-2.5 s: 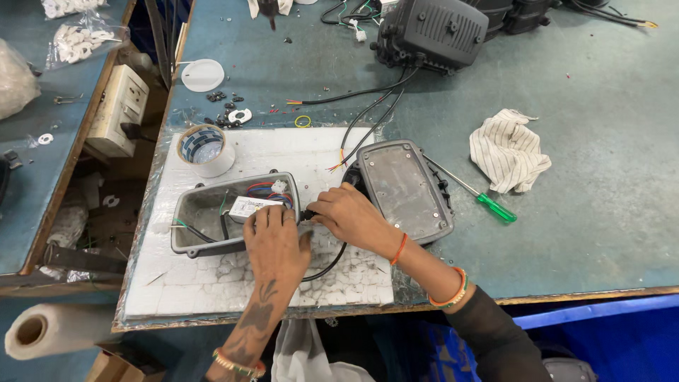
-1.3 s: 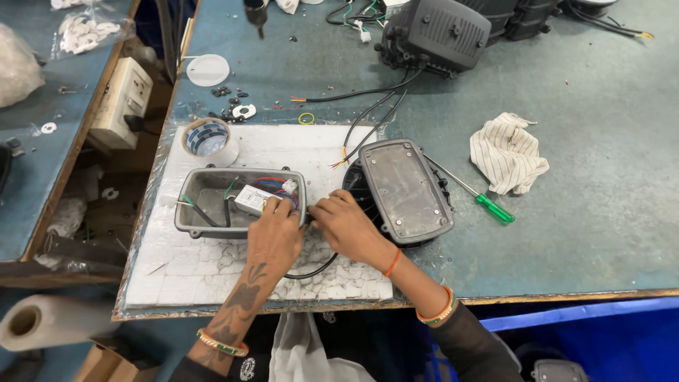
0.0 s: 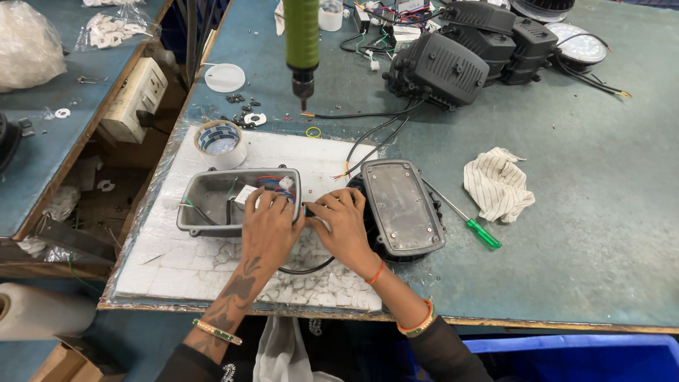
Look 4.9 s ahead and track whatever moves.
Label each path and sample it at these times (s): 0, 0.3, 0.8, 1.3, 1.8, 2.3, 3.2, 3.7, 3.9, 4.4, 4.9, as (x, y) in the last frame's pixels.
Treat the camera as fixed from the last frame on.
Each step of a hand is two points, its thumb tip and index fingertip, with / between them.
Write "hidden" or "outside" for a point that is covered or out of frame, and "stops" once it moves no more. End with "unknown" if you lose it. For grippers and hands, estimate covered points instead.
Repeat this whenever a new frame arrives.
open grey driver housing with wiring: (239, 202) (237, 200) (239, 197) (238, 199) (239, 198) (240, 197) (239, 198) (234, 200) (235, 197) (245, 211) (248, 215)
left hand: (303, 210)/(290, 208) (304, 203)/(289, 205) (302, 201)/(287, 206) (303, 199)/(287, 205) (304, 199)/(288, 205) (303, 201)/(288, 204) (303, 203)/(290, 204) (290, 232)/(284, 203) (264, 232)/(261, 215) (284, 241)/(283, 231) (291, 238)/(290, 229)
right hand: (311, 220)/(308, 206) (311, 215)/(312, 206) (308, 212)/(311, 203) (304, 219)/(310, 200) (311, 213)/(313, 198) (309, 220)/(311, 202) (313, 216)/(311, 206) (323, 210)/(319, 195) (326, 208)/(324, 193) (329, 218)/(328, 210) (334, 210)/(330, 201)

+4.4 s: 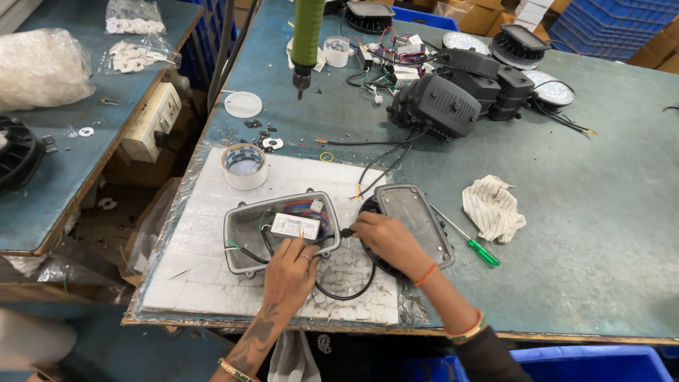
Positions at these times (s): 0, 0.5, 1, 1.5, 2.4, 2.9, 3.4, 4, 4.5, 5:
open grey driver housing with wiring: (281, 230) (284, 234) (282, 234) (297, 269) (310, 275) stops
left hand: (317, 259)/(317, 249) (324, 255)/(324, 247) (272, 276)/(274, 262) (315, 317)/(316, 304) (316, 243)/(317, 231) (305, 261)/(310, 249) (309, 258)/(307, 242) (307, 260)/(306, 246) stops
right hand: (357, 238)/(355, 230) (363, 230)/(358, 222) (329, 242)/(325, 235) (331, 253)/(328, 245) (342, 249)/(340, 241) (334, 248)/(334, 239) (334, 253)/(329, 240) (329, 251)/(329, 247) (346, 262)/(337, 258) (343, 270)/(343, 266)

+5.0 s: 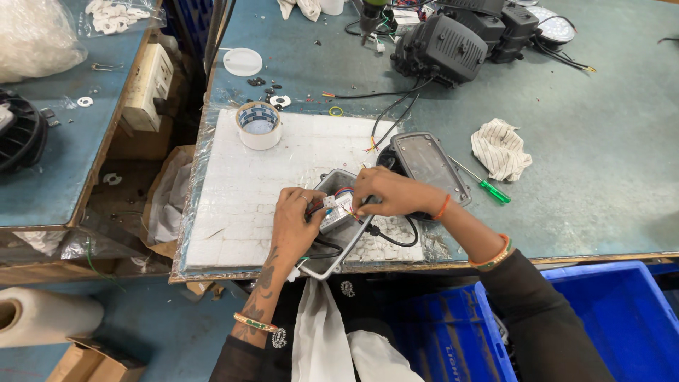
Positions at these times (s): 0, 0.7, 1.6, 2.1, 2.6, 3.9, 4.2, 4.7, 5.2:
left hand: (324, 212)/(323, 197) (325, 213)/(323, 201) (336, 216)/(334, 204) (335, 214)/(335, 200) (333, 211)/(339, 192) (334, 203)/(341, 189) (339, 212)/(344, 200) stops
right hand: (363, 217)/(362, 214) (352, 204)/(353, 201) (355, 225)/(351, 222) (355, 224)/(351, 223) (355, 225)/(352, 224) (354, 200)/(357, 194) (355, 202)/(356, 198) stops

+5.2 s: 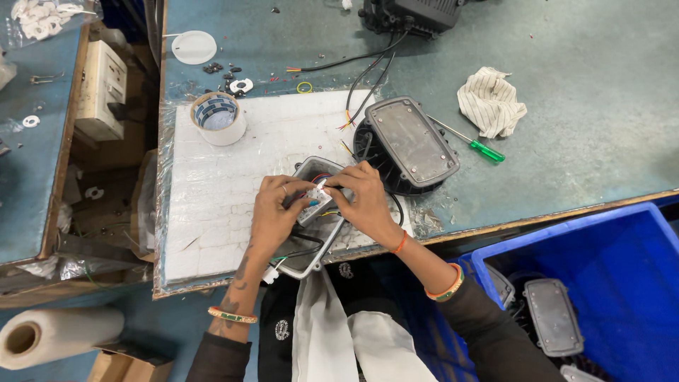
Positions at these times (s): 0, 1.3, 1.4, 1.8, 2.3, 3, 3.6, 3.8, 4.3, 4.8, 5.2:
right hand: (327, 191)/(328, 187) (331, 197)/(329, 194) (330, 197)/(329, 193) (330, 197)/(328, 191) (329, 194)/(324, 190) (330, 192)/(329, 190) (330, 196)/(329, 193) (333, 198)/(331, 194) (335, 197)/(336, 197) stops

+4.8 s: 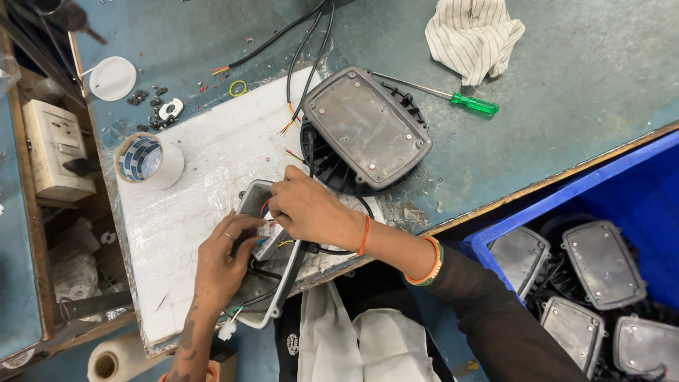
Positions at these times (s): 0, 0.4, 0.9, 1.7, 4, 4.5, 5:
green electric screwdriver: (58, 11) (58, 11) (58, 11) (58, 11) outside (81, 68) (60, 58)
right hand: (282, 217)/(281, 219) (283, 217)/(282, 217) (281, 214)/(283, 215) (283, 216)/(280, 218) outside (7, 27)/(12, 20) outside

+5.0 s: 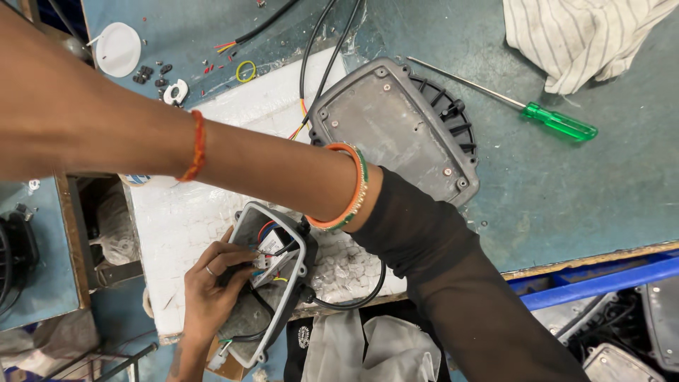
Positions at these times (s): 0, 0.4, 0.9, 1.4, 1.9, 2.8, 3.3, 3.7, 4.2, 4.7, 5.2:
open grey driver housing with wiring: (262, 283) (257, 300) (259, 287) (260, 282) (259, 281) (262, 281) (262, 285) (260, 288) (254, 286) (253, 285) (248, 287)
green electric screwdriver: outside outside (40, 247) (96, 237) (84, 245) (72, 240) (75, 250) (74, 259) (48, 231) outside outside
left hand: (251, 269)/(252, 255) (248, 273)/(247, 261) (248, 263)/(243, 252) (248, 267)/(245, 252) (249, 267)/(245, 254) (251, 265)/(246, 251) (251, 267)/(245, 253) (249, 269)/(244, 255) (242, 271)/(240, 255) (245, 274)/(246, 258) (241, 278)/(242, 263)
right hand: outside outside (28, 352)/(28, 264) (46, 351)/(60, 263) (24, 360)/(42, 273) (16, 354)/(49, 267) (13, 371)/(56, 281) (13, 378)/(54, 286) outside/(1, 260) outside outside

